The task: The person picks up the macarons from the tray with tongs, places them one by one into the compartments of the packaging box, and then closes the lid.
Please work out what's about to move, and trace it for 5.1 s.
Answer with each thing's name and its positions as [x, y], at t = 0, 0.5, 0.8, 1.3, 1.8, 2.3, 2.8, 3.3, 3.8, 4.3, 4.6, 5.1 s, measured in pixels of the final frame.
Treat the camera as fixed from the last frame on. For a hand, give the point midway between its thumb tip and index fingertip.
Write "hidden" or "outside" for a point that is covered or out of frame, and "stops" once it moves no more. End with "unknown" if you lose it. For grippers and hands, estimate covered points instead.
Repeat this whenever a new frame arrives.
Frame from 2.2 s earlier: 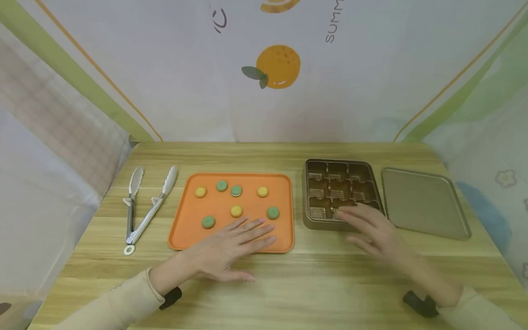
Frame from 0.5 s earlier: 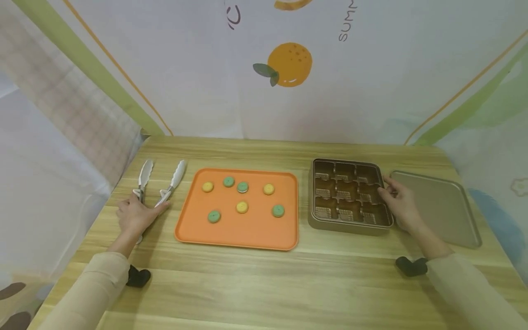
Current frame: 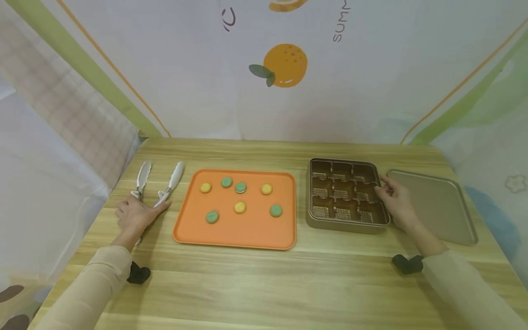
white-tipped metal tongs: [151, 195] [147, 193] [148, 188] [173, 205] [181, 221] [173, 224] [171, 226] stops
left hand: [147, 203] [145, 200] [148, 194] [170, 216] [171, 231] [162, 233] [160, 233] [161, 234] [160, 235] stops

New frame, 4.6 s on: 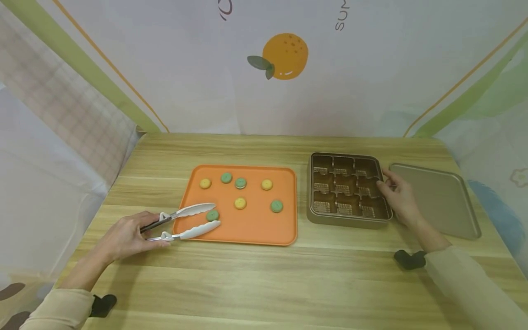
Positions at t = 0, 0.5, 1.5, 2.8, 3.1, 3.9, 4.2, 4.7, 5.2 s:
white-tipped metal tongs: [170, 226] [170, 226] [170, 227] [185, 213] [207, 204] [283, 198] [286, 202] [288, 203] [259, 208]
green macaron: [213, 215] [213, 215] [213, 216] [230, 201] [252, 195] [324, 194] [326, 198] [324, 202] [323, 206]
left hand: [161, 233] [159, 236] [159, 236] [176, 220] [197, 210] [274, 205] [277, 214] [282, 210] [250, 222]

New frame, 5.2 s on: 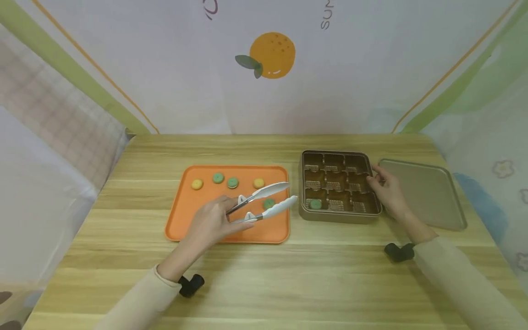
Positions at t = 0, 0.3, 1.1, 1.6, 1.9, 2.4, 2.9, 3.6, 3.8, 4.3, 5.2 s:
white-tipped metal tongs: [251, 207] [238, 217] [236, 218] [236, 218] [236, 218] [237, 219] [236, 219] [235, 220] [235, 220] [235, 220] [249, 205]
green macaron: [269, 204] [269, 204] [269, 204] [269, 204] [269, 204] [269, 204] [269, 204] [269, 204] [270, 204] [270, 204] [287, 191]
left hand: [242, 222] [230, 230] [226, 226] [227, 227] [227, 227] [227, 227] [226, 227] [225, 228] [226, 228] [225, 228] [239, 218]

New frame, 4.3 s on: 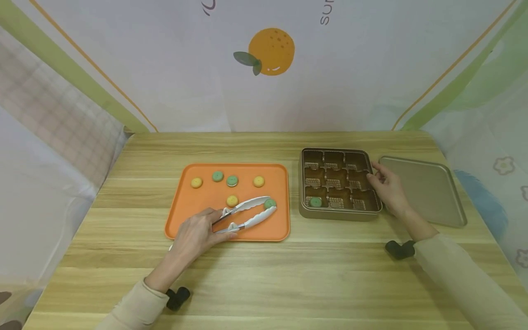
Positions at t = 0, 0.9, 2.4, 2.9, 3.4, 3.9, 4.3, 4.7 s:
white-tipped metal tongs: [235, 218] [249, 204] [305, 201] [299, 201] [231, 196] [185, 196] stops
green macaron: [270, 203] [287, 189] [345, 195] [341, 200] [337, 204] stops
left hand: [225, 227] [239, 217] [298, 208] [291, 208] [221, 215] [181, 209] stops

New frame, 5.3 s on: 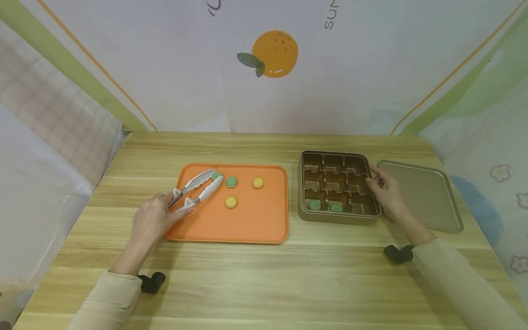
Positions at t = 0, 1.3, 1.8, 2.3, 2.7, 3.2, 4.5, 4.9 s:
white-tipped metal tongs: [186, 196] [186, 194] [206, 188] [253, 189] [285, 192] [286, 190] [282, 189] [253, 190]
green macaron: [216, 176] [218, 172] [239, 166] [291, 169] [325, 177] [324, 177] hidden [312, 186]
left hand: [178, 210] [180, 207] [198, 204] [244, 204] [276, 203] [279, 200] [272, 200] [247, 203]

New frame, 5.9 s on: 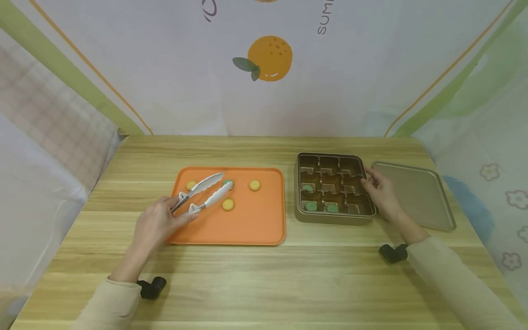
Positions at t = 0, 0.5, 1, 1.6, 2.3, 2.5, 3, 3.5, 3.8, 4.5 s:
white-tipped metal tongs: [192, 200] [193, 200] [194, 200] [194, 200] [195, 199] [200, 197] [215, 193] [245, 188] [271, 186] [300, 187]
green macaron: [229, 184] [229, 184] [228, 183] [228, 183] [230, 180] [235, 178] [252, 175] [282, 172] [307, 174] [336, 178]
left hand: [184, 215] [185, 212] [186, 210] [185, 212] [187, 213] [191, 213] [206, 209] [238, 199] [260, 200] [293, 195]

